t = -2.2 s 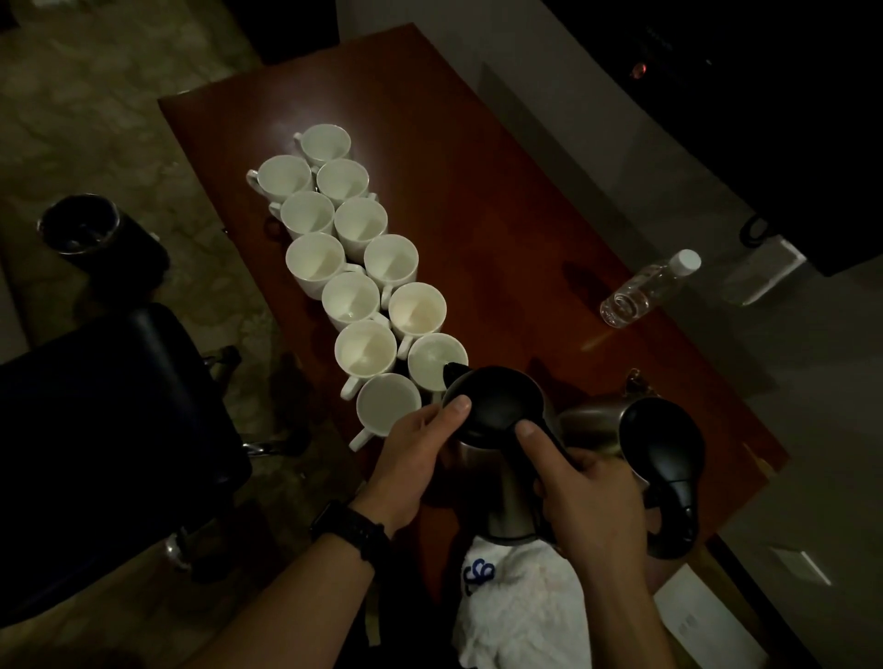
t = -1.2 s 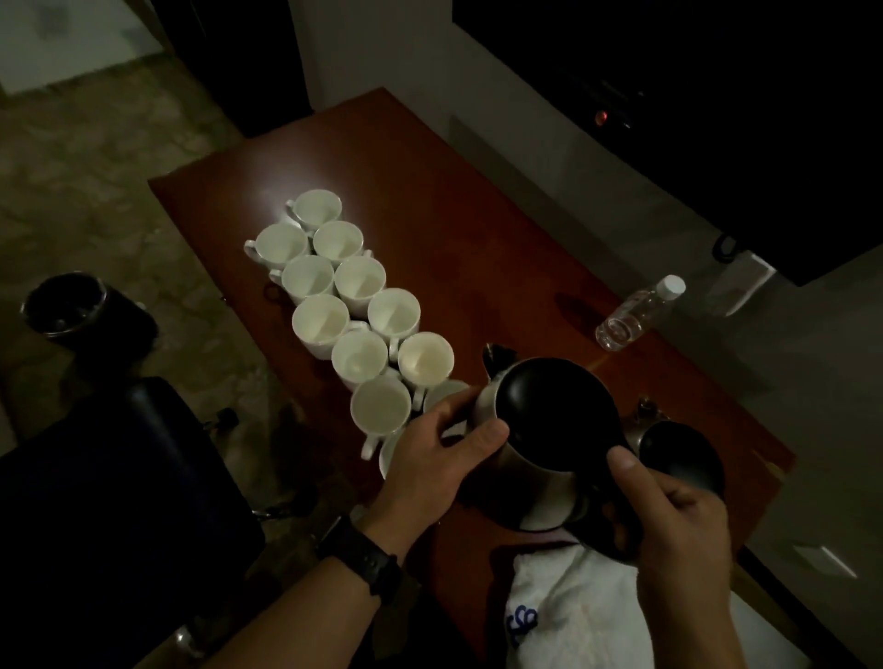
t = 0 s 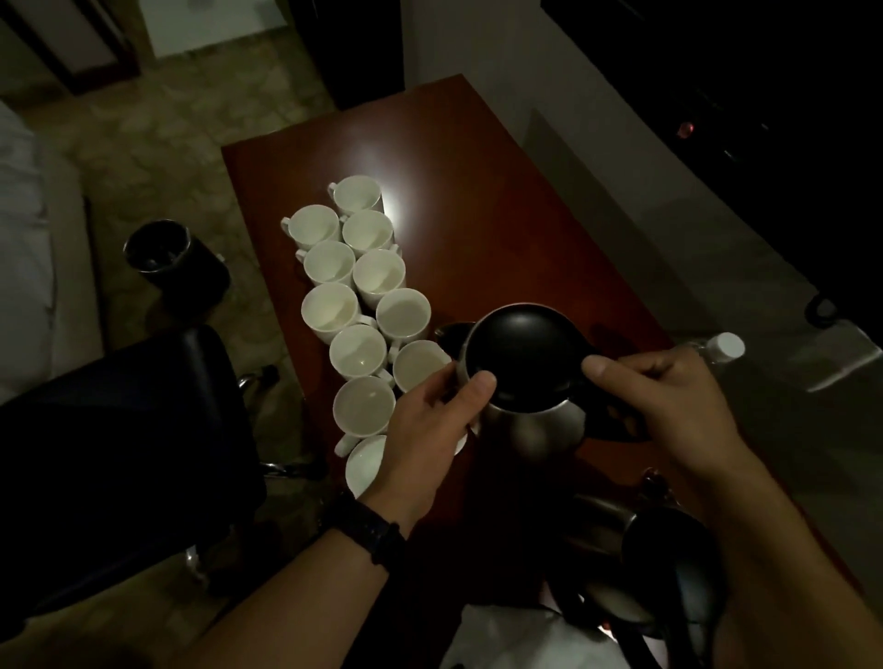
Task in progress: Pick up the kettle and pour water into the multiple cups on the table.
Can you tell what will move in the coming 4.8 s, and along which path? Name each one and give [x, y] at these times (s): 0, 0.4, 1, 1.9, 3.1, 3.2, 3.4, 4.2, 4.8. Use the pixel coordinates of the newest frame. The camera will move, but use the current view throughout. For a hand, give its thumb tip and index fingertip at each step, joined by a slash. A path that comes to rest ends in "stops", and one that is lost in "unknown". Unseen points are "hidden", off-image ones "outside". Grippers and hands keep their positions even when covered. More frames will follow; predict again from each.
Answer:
right hand: [586, 363]/[606, 416] [566, 344]/[593, 389] [562, 341]/[597, 380] [526, 339]/[584, 365] [517, 344]/[587, 371] [521, 343]/[592, 368] [516, 344]/[595, 365] [521, 343]/[584, 369] [514, 347]/[590, 367]

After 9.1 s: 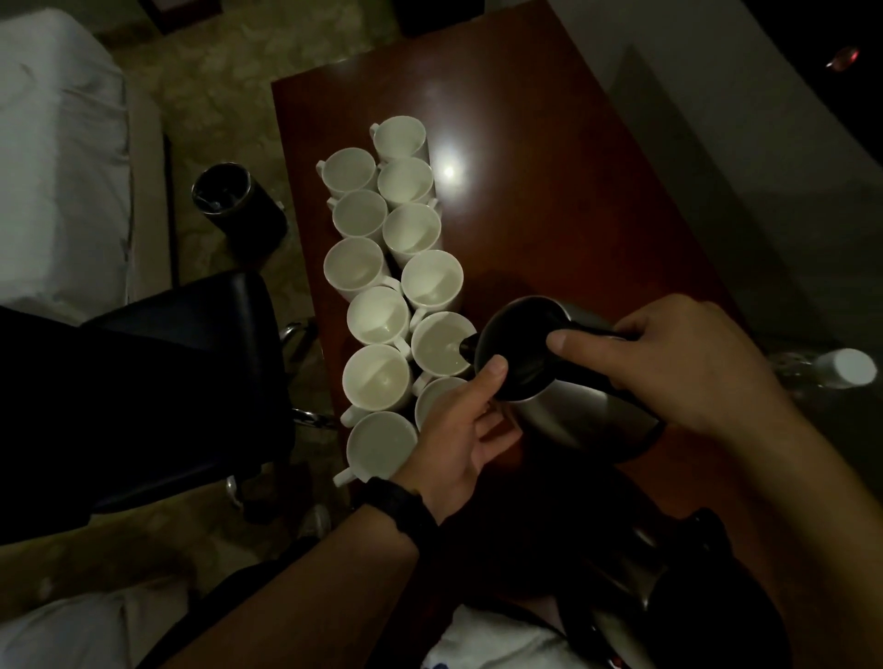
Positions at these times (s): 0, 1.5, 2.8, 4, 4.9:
steel kettle with black lid: [560, 374] [561, 367] [558, 375] [518, 335] [146, 363]
left hand: [504, 365]/[515, 366] [505, 356]/[520, 357] [502, 359]/[512, 359] [461, 319]/[467, 291] [132, 283]/[202, 274]
right hand: [544, 346]/[624, 381] [545, 337]/[634, 376] [541, 341]/[624, 386] [590, 315]/[611, 427] [63, 428]/[166, 515]

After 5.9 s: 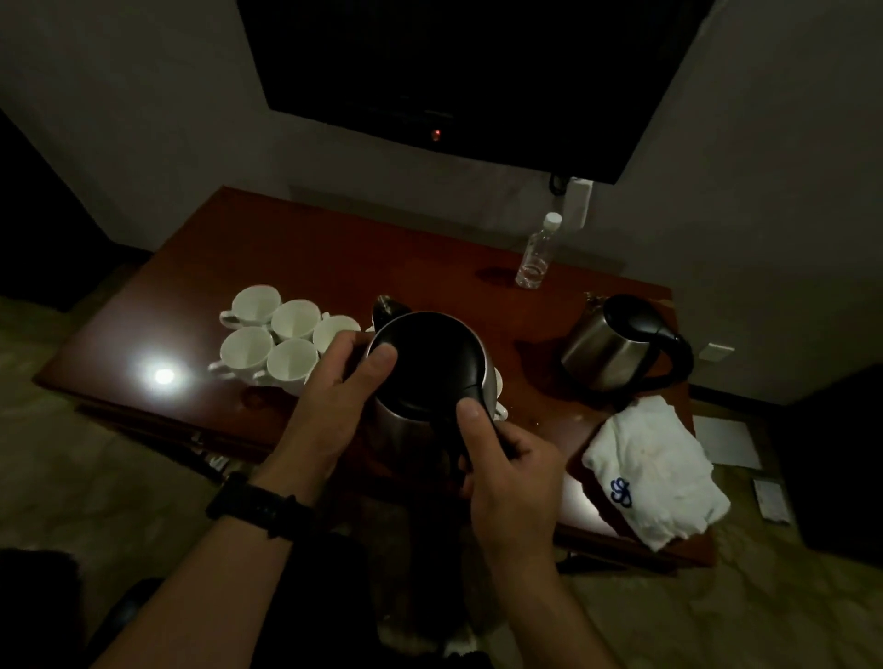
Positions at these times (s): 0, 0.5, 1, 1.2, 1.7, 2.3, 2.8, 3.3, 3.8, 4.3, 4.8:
steel kettle with black lid: [429, 388] [384, 391] [409, 476] [406, 478] [405, 474] [407, 462] stops
left hand: [392, 343]/[398, 344] [367, 346]/[392, 336] [395, 428]/[417, 412] [388, 438]/[403, 422] [390, 431]/[402, 429] [397, 425]/[409, 429] [400, 414]/[416, 430] [402, 408]/[417, 427] [399, 410]/[415, 422] [394, 418]/[414, 411] [395, 422]/[414, 423]
right hand: [463, 407]/[447, 457] [395, 424]/[372, 471] [413, 520]/[393, 567] [406, 521]/[390, 566] [408, 506]/[385, 546] [413, 466]/[388, 525] [413, 452]/[386, 508] [417, 446]/[386, 493] [421, 444]/[387, 492] [419, 438]/[386, 485] [419, 440]/[387, 482]

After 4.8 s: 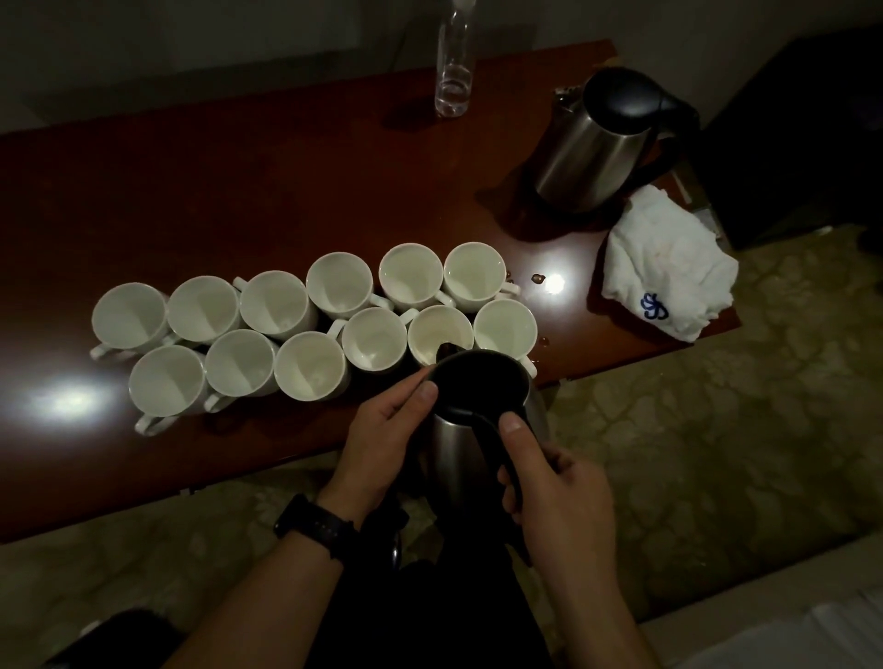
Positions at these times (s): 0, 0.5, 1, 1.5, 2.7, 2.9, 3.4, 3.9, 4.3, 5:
left hand: [438, 387]/[446, 367] [440, 378]/[447, 365] [448, 382]/[451, 366] [452, 386]/[456, 371] stops
right hand: [506, 412]/[490, 474] [502, 408]/[489, 470] [514, 414]/[504, 476] [516, 411]/[510, 476] [519, 416]/[508, 481] [521, 416]/[506, 478] stops

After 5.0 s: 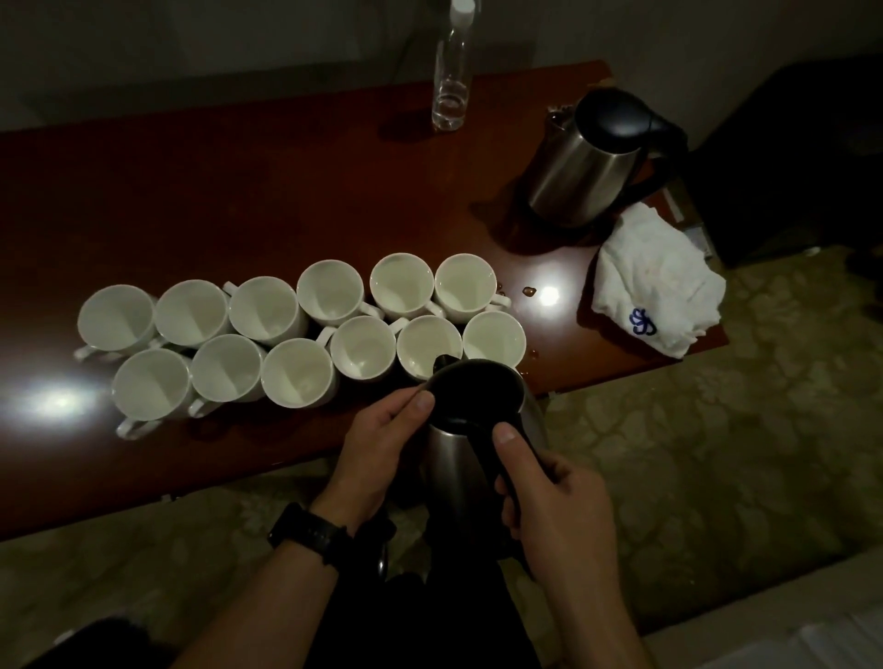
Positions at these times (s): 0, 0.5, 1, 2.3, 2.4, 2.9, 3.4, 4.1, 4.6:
right hand: [496, 425]/[486, 486] [496, 424]/[483, 480] [493, 425]/[487, 483] [509, 406]/[489, 459] [506, 404]/[495, 461] [504, 405]/[499, 467] [499, 405]/[493, 466] [498, 400]/[496, 461] [503, 397]/[497, 458]

